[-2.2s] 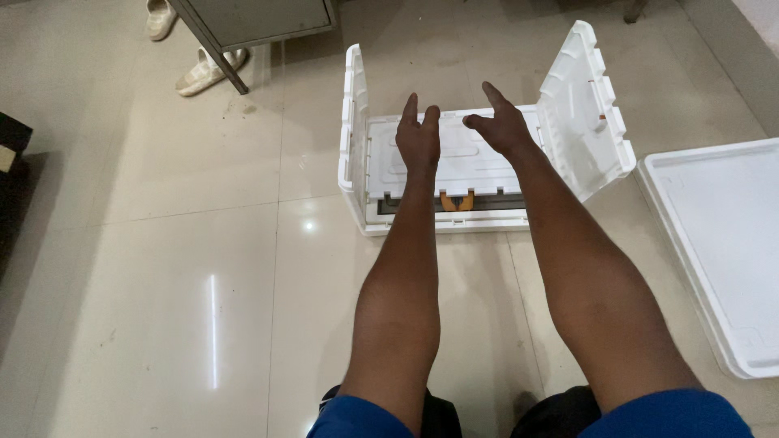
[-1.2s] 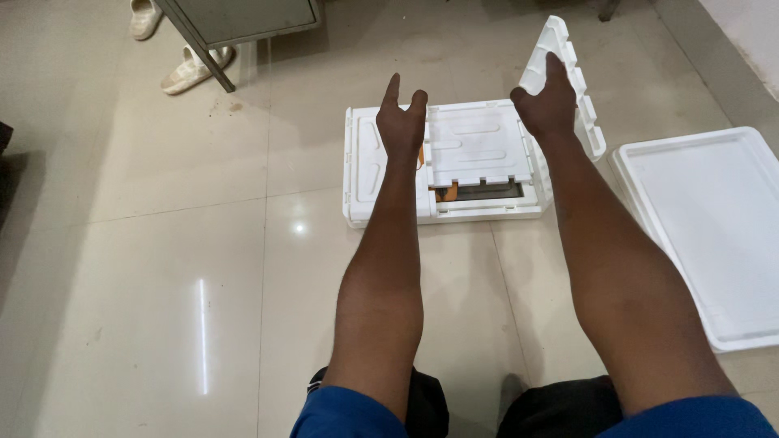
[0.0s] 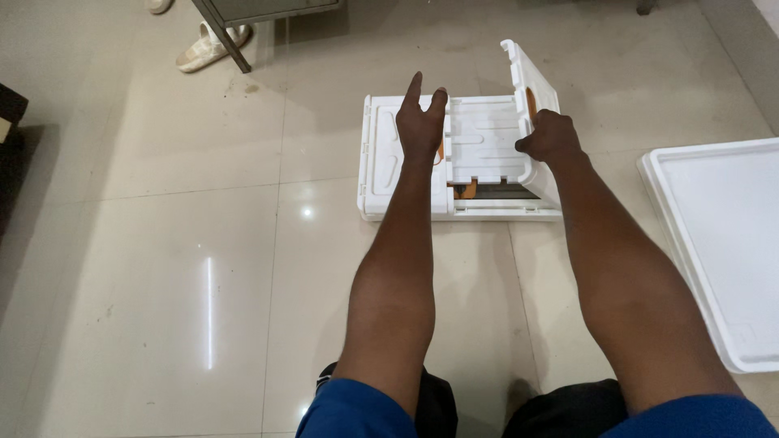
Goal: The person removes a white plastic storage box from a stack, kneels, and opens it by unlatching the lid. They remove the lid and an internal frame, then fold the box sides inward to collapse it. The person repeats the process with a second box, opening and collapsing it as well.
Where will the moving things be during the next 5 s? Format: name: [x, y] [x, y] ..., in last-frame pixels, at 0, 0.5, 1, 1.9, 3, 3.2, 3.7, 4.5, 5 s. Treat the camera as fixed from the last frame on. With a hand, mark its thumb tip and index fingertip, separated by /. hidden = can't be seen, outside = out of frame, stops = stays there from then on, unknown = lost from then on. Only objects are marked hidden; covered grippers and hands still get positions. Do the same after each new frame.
white collapsible storage box with orange handles: [465, 156] [461, 155] [466, 157] [479, 166] [473, 133] [477, 135] [470, 126] stops
left hand: [443, 91]/[418, 75] [448, 93]/[422, 77] [449, 103]/[425, 88] [477, 138]/[459, 126] [457, 130]/[441, 115] [451, 129]/[436, 117] [447, 129]/[434, 125] [443, 120]/[426, 112] [437, 105]/[425, 99]
right hand: [518, 146]/[536, 133] [508, 153]/[527, 130] [500, 176]/[506, 150] [492, 248]/[480, 237] [466, 216]/[466, 178] [467, 221]/[459, 188] [459, 226]/[446, 192] [447, 165]/[457, 151] [508, 107]/[511, 106]

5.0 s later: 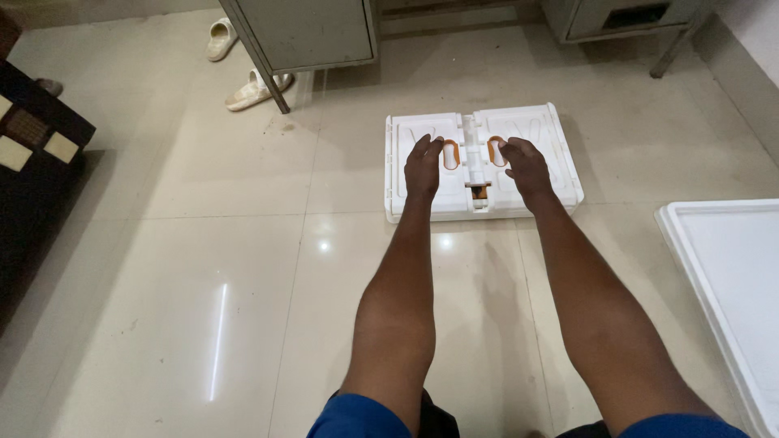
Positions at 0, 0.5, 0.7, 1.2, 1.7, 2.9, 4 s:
left hand: [440, 140]/[429, 136] [441, 135]/[432, 133] [444, 134]/[434, 132] [446, 132]/[436, 129] [446, 133]/[443, 129] outside unknown
right hand: [502, 144]/[505, 144] [512, 140]/[512, 138] [511, 139]/[512, 137] [514, 137]/[515, 133] [524, 138]/[522, 130] outside unknown

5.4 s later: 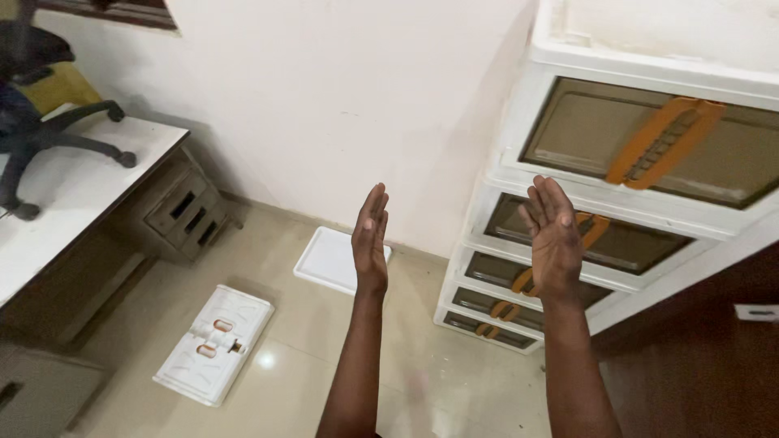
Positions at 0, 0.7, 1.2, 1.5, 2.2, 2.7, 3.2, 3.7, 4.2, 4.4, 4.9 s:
white storage box with brown doors: [657, 146] [657, 146] [657, 146] [657, 146] [657, 146] [657, 146] [662, 133] [665, 136] [672, 131] [689, 112] [599, 130]
stained white plastic lid: [669, 34] [669, 34] [669, 34] [669, 34] [669, 34] [669, 34] [702, 18] [704, 24] [717, 4] outside outside
left hand: [370, 221]/[375, 189] [467, 166]/[480, 139] [495, 133]/[505, 106] [514, 109]/[520, 83] [516, 87]/[499, 64] [521, 39]/[496, 32] [546, 27]/[518, 20] [536, 38]/[527, 41] [535, 26]/[531, 30] [523, 0]/[525, 15] [408, 52]/[414, 67]
right hand: [564, 218]/[550, 179] outside/[772, 200] outside outside outside outside outside outside outside outside outside/[776, 16]

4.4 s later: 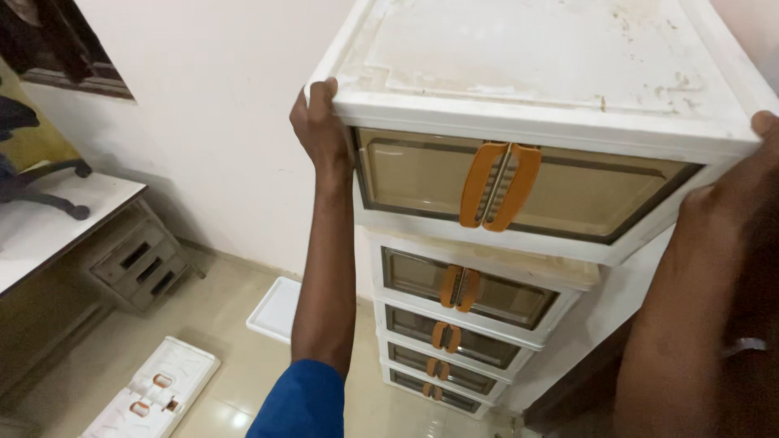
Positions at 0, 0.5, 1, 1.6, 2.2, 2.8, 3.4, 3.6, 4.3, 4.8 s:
white storage box with brown doors: [499, 186] [395, 209] [187, 285] outside outside outside outside outside outside outside
stained white plastic lid: [533, 43] [399, 78] [195, 142] outside outside outside outside outside outside [73, 437]
left hand: [327, 83]/[339, 94] [186, 136]/[204, 147] outside outside outside outside outside outside outside outside
right hand: [746, 124]/[749, 98] [593, 113]/[590, 92] [389, 137]/[391, 116] [200, 210]/[193, 186] [92, 283]/[81, 259] [92, 348]/[90, 326] [141, 379]/[132, 365] [148, 391]/[142, 375] [153, 392]/[144, 380] [160, 371]/[178, 359]

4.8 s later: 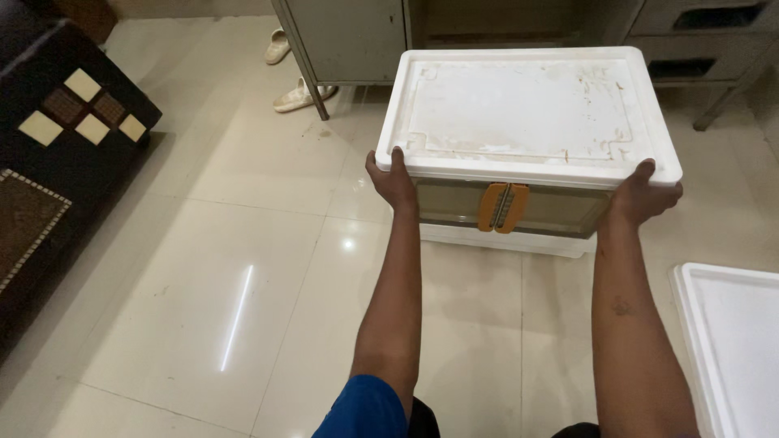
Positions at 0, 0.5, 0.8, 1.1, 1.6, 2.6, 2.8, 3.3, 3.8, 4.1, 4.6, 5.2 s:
white storage box with brown doors: [503, 207] [533, 268] stops
stained white plastic lid: [523, 107] [542, 101] [526, 100] [528, 103] [532, 99] [553, 93] [563, 90] [569, 81] [572, 84] [576, 81] [573, 86] [573, 91]
left hand: [395, 150]/[373, 152] [440, 151]/[417, 166] [464, 151]/[459, 162] [481, 153]/[480, 161] [485, 150]/[485, 160] [500, 138]/[501, 148] [503, 136]/[503, 147] [507, 128]/[511, 138] [503, 125]/[491, 135] [508, 119]/[490, 131] [497, 139]/[490, 141] [504, 141]/[498, 138]
right hand: [648, 161]/[671, 175] [632, 162]/[630, 170] [576, 159]/[556, 169] [547, 158]/[534, 174] [547, 155]/[532, 170] [567, 139]/[555, 156] [572, 133]/[559, 153] [577, 121]/[566, 134] [580, 116]/[565, 131] [585, 109]/[567, 126] [582, 115]/[566, 131] [581, 117]/[560, 133]

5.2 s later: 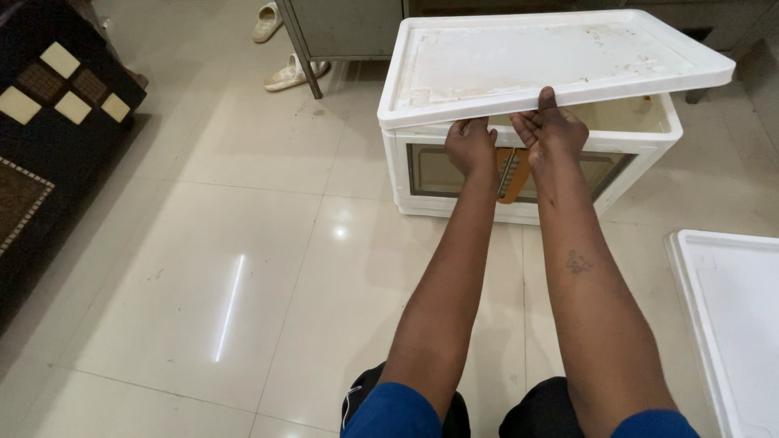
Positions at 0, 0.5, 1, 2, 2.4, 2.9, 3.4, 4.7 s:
stained white plastic lid: [540, 63] [544, 56] [530, 60] [541, 67] [524, 70] stops
left hand: [482, 114]/[476, 113] [480, 112]/[479, 110] [461, 109]/[467, 115] [460, 98]/[430, 95] [480, 106]/[449, 100] [488, 109]/[459, 102] [489, 107]/[468, 98] [470, 110]/[417, 97]
right hand: [548, 87]/[531, 104] [553, 79]/[533, 95] [536, 90]/[529, 102] [547, 98]/[545, 104] [557, 100]/[557, 106] [553, 103]/[554, 103] [554, 101]/[559, 104] [575, 113]/[580, 109]

